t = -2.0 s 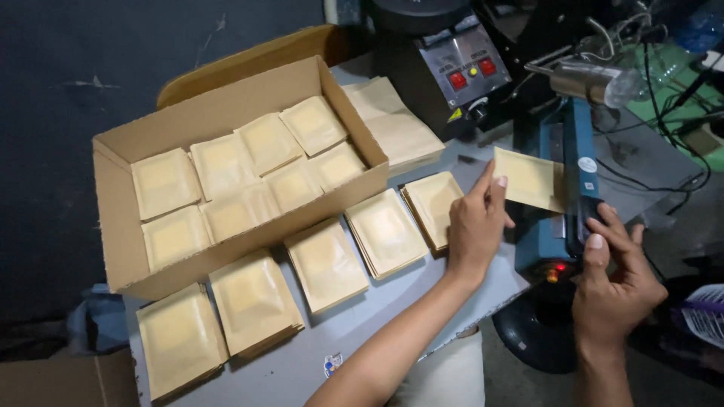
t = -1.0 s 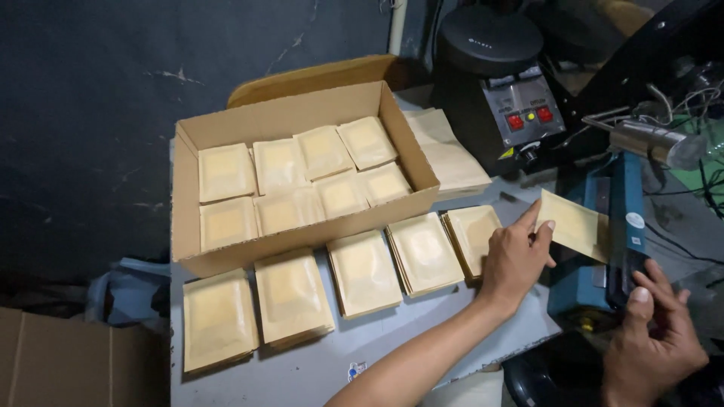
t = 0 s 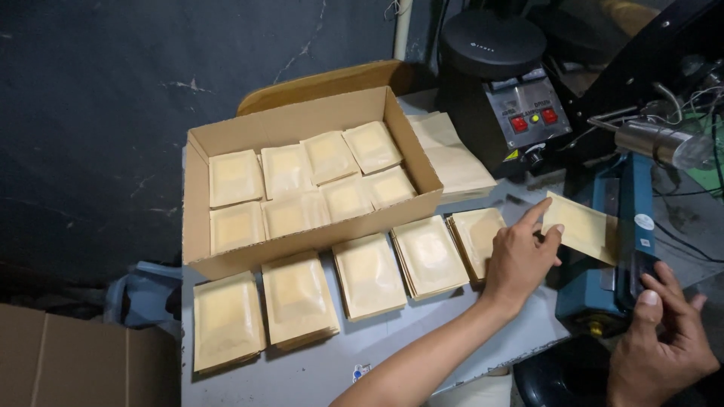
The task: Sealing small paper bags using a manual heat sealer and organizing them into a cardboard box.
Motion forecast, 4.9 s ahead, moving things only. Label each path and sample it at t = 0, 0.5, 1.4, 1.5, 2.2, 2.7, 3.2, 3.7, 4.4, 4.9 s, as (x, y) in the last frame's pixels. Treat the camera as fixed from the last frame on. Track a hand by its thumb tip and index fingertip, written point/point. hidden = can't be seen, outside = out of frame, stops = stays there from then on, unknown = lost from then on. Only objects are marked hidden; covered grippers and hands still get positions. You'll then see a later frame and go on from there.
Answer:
small kraft paper bag: (581, 227) (580, 226) (579, 223) (579, 223) (579, 224) (581, 225) (579, 225) (596, 231) (592, 233) (595, 226)
blue heat sealer lever: (638, 228) (636, 227) (633, 226) (633, 226) (634, 225) (635, 226) (637, 225) (667, 214) (672, 221) (666, 227)
left hand: (559, 227)/(549, 198) (558, 225)/(553, 199) (554, 220)/(547, 193) (552, 218)/(547, 192) (550, 217)/(546, 194) (552, 217)/(547, 194) (571, 256)/(564, 209) (565, 225)/(571, 214) (574, 209)/(548, 205) (579, 201)/(559, 196)
right hand: (646, 291)/(646, 281) (644, 290)/(644, 278) (642, 285)/(640, 276) (642, 285)/(642, 275) (643, 286)/(641, 274) (645, 289)/(644, 275) (647, 290)/(643, 273) (697, 266)/(689, 252) (696, 270)/(685, 259) (671, 289)/(666, 274)

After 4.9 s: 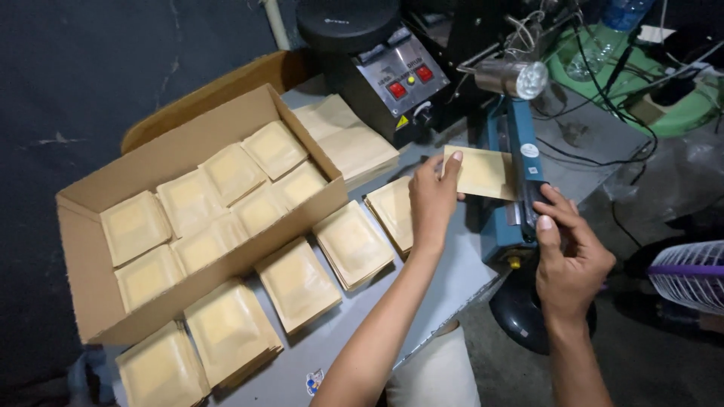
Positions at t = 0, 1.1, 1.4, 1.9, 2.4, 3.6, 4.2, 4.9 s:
small kraft paper bag: (481, 173) (474, 176) (474, 175) (473, 175) (471, 177) stops
blue heat sealer lever: (528, 161) (510, 167) (509, 167) (506, 168) (505, 169) (504, 170) (503, 171) (500, 175)
left hand: (458, 155)/(447, 152) (438, 186)/(433, 165) (437, 189)/(434, 165) (436, 190)/(436, 166) (435, 192)/(431, 166) (435, 193)/(432, 165) (434, 194)/(431, 166) (441, 196)/(436, 167)

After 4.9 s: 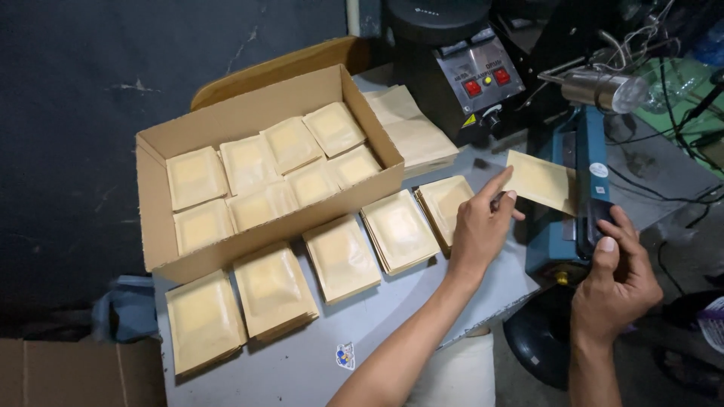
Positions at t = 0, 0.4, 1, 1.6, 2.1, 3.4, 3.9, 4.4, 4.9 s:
small kraft paper bag: (541, 183) (539, 187) (484, 158) (348, 186) (282, 213) (280, 249) (258, 252) (285, 273) (274, 267)
blue heat sealer lever: (594, 179) (594, 187) (615, 177) (581, 165) (581, 165) hidden hidden hidden hidden
left hand: (512, 194)/(509, 166) (518, 194)/(515, 181) (451, 184)/(423, 158) (334, 228)/(316, 200) (251, 207)/(248, 203) (235, 220)/(247, 241) (228, 226)/(230, 247) (273, 249)/(268, 250) (236, 233)/(242, 249)
right hand: (609, 238)/(605, 222) (612, 237)/(610, 222) (663, 236)/(658, 210) (384, 175)/(379, 170) (285, 153)/(313, 178) (278, 209)/(284, 215) (284, 205)/(280, 225) (281, 224)/(306, 235) (283, 228)/(282, 222)

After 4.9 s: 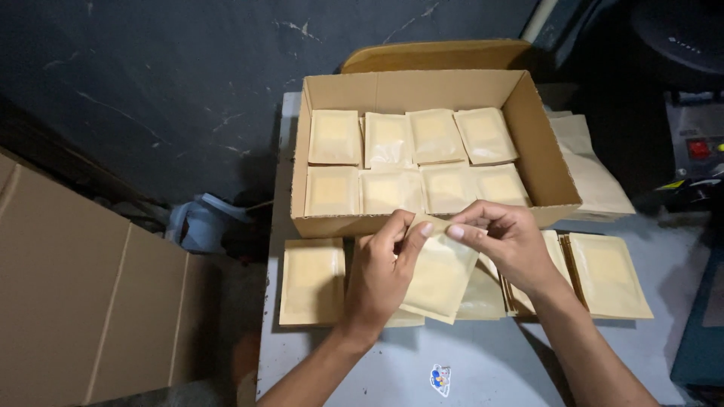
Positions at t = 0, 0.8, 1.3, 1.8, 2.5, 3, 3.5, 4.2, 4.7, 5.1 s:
small kraft paper bag: (438, 271) (440, 269) (436, 262) (453, 262) (477, 302) (453, 274) (410, 238) (445, 236) (452, 264) (454, 237)
left hand: (424, 226)/(419, 242) (430, 244)/(438, 252) (416, 225)/(421, 239) (449, 241)/(441, 247) (480, 277)/(463, 277) (433, 240)/(437, 249) (369, 217)/(382, 231) (393, 227)/(424, 198) (438, 231)/(429, 192) (445, 243)/(435, 241)
right hand: (450, 232)/(449, 225) (450, 247)/(455, 237) (469, 224)/(467, 233) (470, 216)/(470, 234) (472, 259)/(472, 253) (470, 237)/(470, 241) (440, 276)/(454, 280) (460, 236)/(456, 227) (454, 240)/(450, 214) (470, 214)/(471, 198)

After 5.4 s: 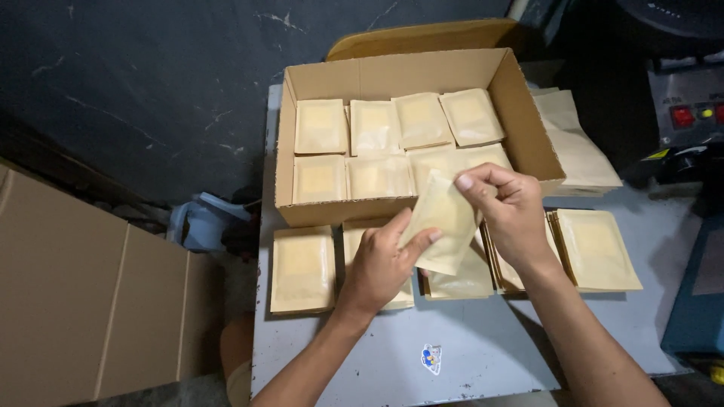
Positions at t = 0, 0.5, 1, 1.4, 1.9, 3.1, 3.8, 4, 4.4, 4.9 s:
small kraft paper bag: (441, 223) (421, 188) (443, 224) (427, 199) (434, 210) (377, 302) (374, 313) (353, 286) (352, 282) (300, 289)
left hand: (432, 235)/(420, 241) (423, 215)/(405, 204) (368, 201)/(384, 181) (402, 209)/(369, 169) (401, 202)/(379, 167) (351, 288)/(339, 256) (364, 312)/(350, 289) (340, 286)/(323, 269) (333, 295)/(321, 267) (281, 297)/(272, 280)
right hand: (457, 179)/(451, 181) (445, 201)/(448, 173) (444, 198)/(452, 191) (481, 185)/(452, 182) (438, 219)/(435, 187) (385, 271)/(371, 247) (392, 294)/(371, 264) (394, 277)/(375, 237) (386, 270)/(381, 234) (339, 301)/(323, 283)

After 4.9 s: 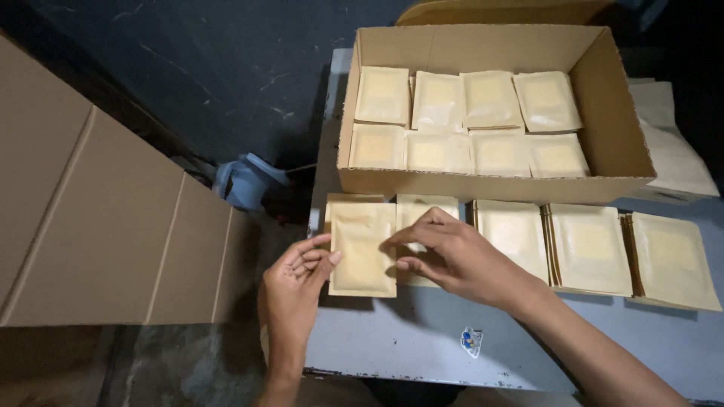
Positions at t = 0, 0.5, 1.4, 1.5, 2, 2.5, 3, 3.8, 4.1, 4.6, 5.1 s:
small kraft paper bag: (363, 249) (352, 233) stops
small kraft paper bag: (437, 153) (437, 153) (437, 153) (437, 153) (437, 153) (437, 153) (437, 153) (436, 146) (441, 112) (416, 176) (437, 199)
left hand: (339, 255)/(330, 238) (328, 236)/(326, 221) (349, 212)/(338, 180) (364, 210)/(350, 169) (374, 216)/(354, 165) (376, 217)/(355, 165) (375, 220)/(355, 166) (378, 220)/(353, 168) (365, 206)/(351, 159) (364, 142)/(388, 168) (388, 156)/(394, 190)
right hand: (400, 268)/(383, 248) (382, 263)/(371, 234) (454, 157)/(450, 151) (458, 134)/(457, 124) (448, 120)/(430, 106) (444, 124)/(423, 94) (432, 121)/(423, 117) (430, 145)/(427, 125) (447, 81)/(459, 68) (446, 163)/(446, 135) (481, 160)/(470, 185)

